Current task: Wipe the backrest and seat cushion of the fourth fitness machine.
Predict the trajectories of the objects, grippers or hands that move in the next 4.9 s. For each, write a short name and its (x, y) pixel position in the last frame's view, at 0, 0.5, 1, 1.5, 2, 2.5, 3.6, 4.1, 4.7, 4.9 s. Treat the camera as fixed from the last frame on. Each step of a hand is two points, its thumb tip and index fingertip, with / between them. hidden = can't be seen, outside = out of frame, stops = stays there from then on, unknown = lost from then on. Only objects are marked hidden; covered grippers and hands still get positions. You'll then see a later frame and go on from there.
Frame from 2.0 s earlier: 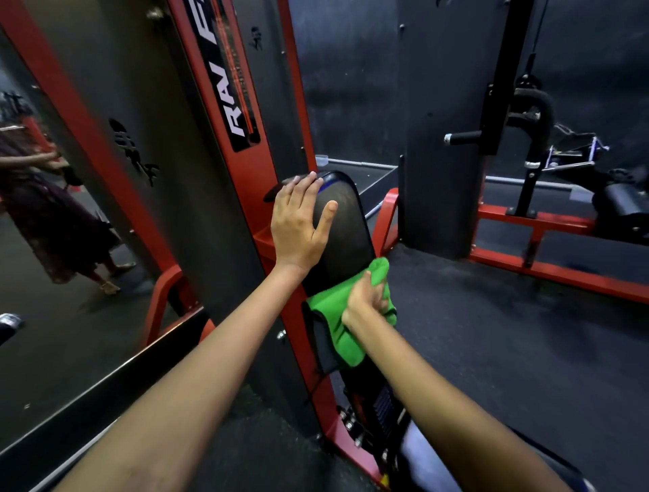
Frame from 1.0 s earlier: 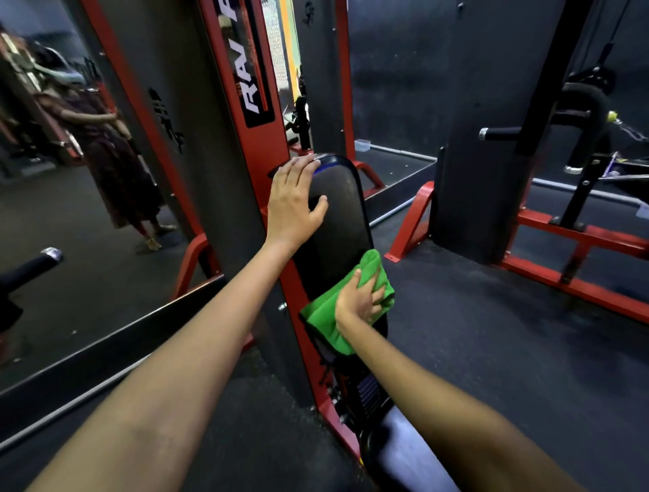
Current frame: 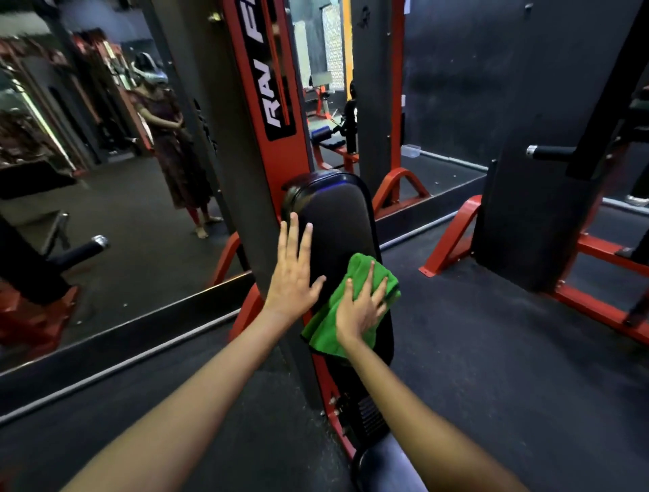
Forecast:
green cleaning cloth: (351, 303) (325, 214) (326, 203) (312, 212) (313, 225) (331, 278) (333, 291) (342, 320) (347, 351) (350, 340)
left hand: (323, 279)/(306, 224) (318, 273)/(285, 239) (316, 274)/(284, 242) (318, 276)/(284, 248) (340, 331)/(303, 310) (347, 339)/(309, 323) (360, 378)/(320, 359) (369, 392)/(326, 372) (373, 399)/(335, 383) (365, 404)/(326, 382)
right hand: (349, 281)/(375, 265) (297, 204)/(299, 176) (284, 182)/(303, 168) (281, 239)/(276, 211) (277, 256)/(279, 227) (301, 310)/(299, 287) (308, 319)/(300, 298) (319, 352)/(317, 334) (331, 387)/(334, 374) (333, 366)/(328, 357)

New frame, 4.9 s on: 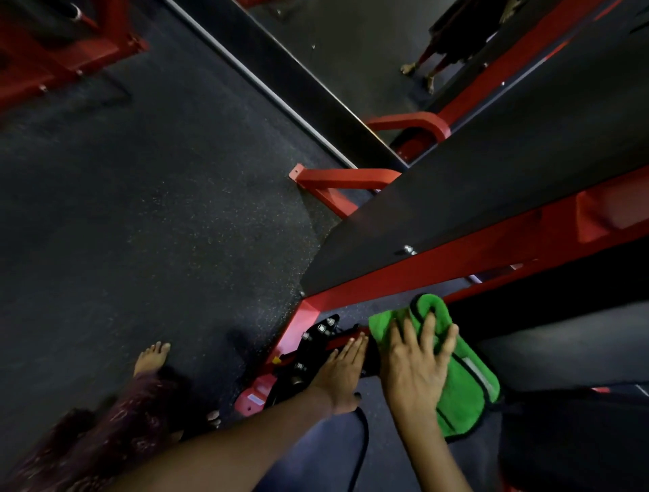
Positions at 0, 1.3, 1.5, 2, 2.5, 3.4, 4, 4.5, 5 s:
green cleaning cloth: (438, 363) outside outside outside outside (613, 364) (588, 372) (556, 379) (565, 371)
left hand: (359, 386)/(361, 330) (477, 366)/(492, 290) (514, 360)/(537, 274) (637, 332)/outside outside outside outside outside outside
right hand: (396, 351)/(399, 336) (634, 263)/outside outside outside outside outside outside (624, 372)/(628, 356) (639, 370)/(645, 358)

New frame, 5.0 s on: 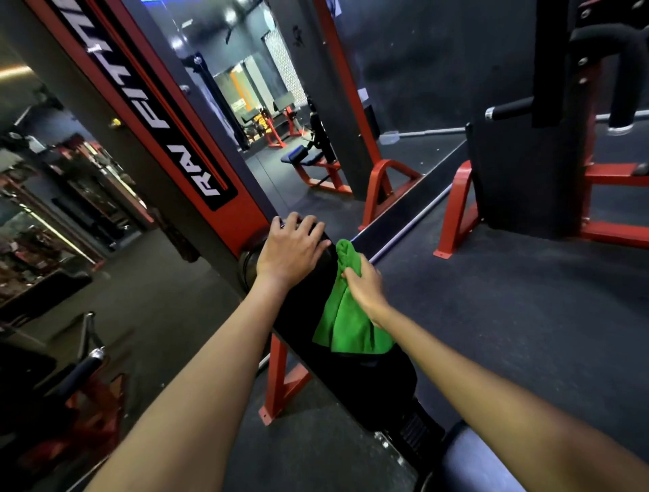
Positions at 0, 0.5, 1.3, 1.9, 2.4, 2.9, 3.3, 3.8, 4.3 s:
green cleaning cloth: (351, 306) (358, 312) (385, 333) (410, 324) (391, 315) (399, 347) (400, 350) (403, 350) (407, 356)
left hand: (324, 240)/(312, 228) (326, 241)/(314, 225) (352, 291)/(338, 274) (353, 293)/(336, 275) (353, 288)/(338, 273) (366, 309)/(344, 299) (367, 319)/(348, 298) (371, 315)/(348, 297) (370, 318)/(365, 281)
right hand: (344, 272)/(343, 260) (342, 285)/(348, 263) (360, 315)/(366, 280) (390, 288)/(370, 286) (364, 280)/(355, 277) (375, 319)/(377, 316) (375, 324)/(378, 324) (378, 320)/(381, 313) (382, 322)/(385, 316)

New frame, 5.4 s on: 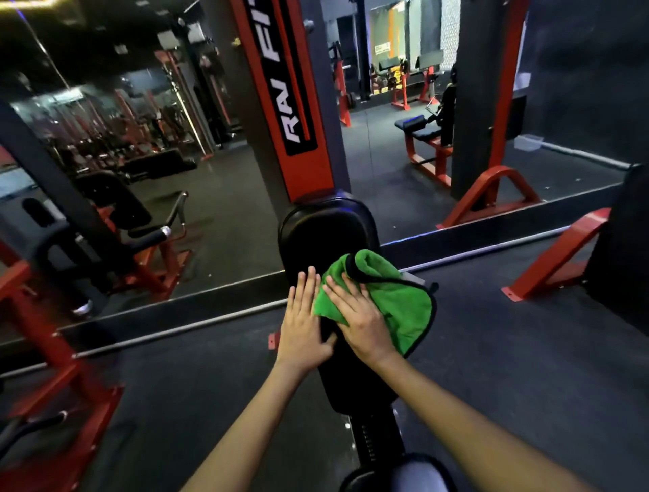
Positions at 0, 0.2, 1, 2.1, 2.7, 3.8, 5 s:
green cleaning cloth: (377, 300) (369, 326) (369, 472) outside outside outside outside
left hand: (335, 332)/(317, 273) (340, 356)/(321, 306) (348, 443)/(351, 424) outside outside outside outside
right hand: (334, 312)/(326, 280) (326, 329)/(323, 300) (386, 452)/(369, 474) outside outside outside outside/(354, 479)

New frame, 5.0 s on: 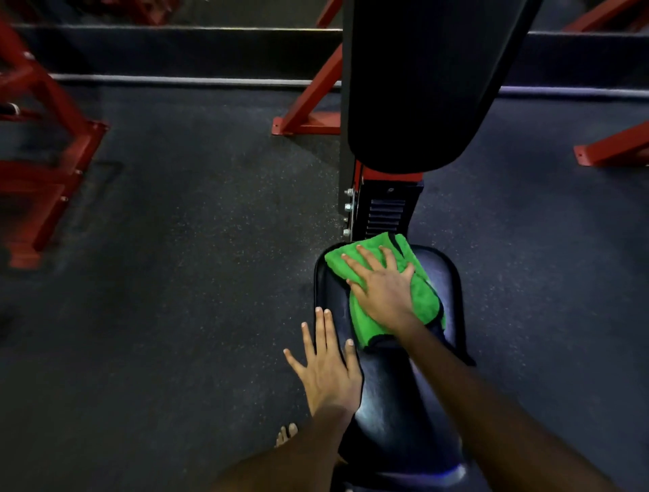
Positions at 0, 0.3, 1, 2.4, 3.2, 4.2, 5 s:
green cleaning cloth: (388, 289) (374, 288) (421, 281) (447, 417) (432, 346) (463, 439) (455, 334)
left hand: (345, 342)/(323, 309) (347, 347)/(328, 313) (349, 341)/(325, 310) (347, 341)/(325, 310) (344, 340)/(323, 311) (421, 336)/(395, 311) (419, 334)/(399, 306)
right hand: (349, 276)/(345, 247) (332, 271)/(335, 239) (384, 258)/(397, 234) (408, 417)/(394, 371) (396, 333)/(396, 296) (424, 411)/(424, 367) (427, 316)/(433, 279)

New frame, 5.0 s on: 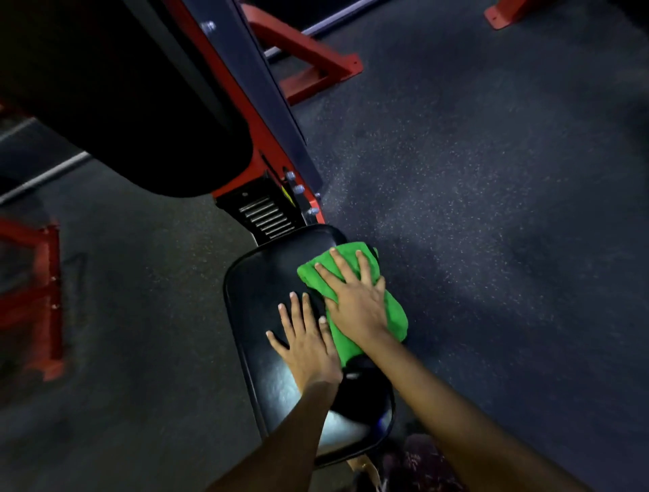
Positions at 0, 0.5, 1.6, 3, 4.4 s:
green cleaning cloth: (355, 299) (361, 311) (382, 389) (344, 429) (249, 317)
left hand: (318, 317)/(302, 295) (319, 318)/(300, 296) (323, 317)/(303, 293) (255, 478)/(245, 425) (263, 395)/(272, 391)
right hand: (324, 295)/(317, 258) (330, 300)/(329, 261) (355, 372)/(357, 332) (356, 456)/(296, 466) (228, 356)/(238, 333)

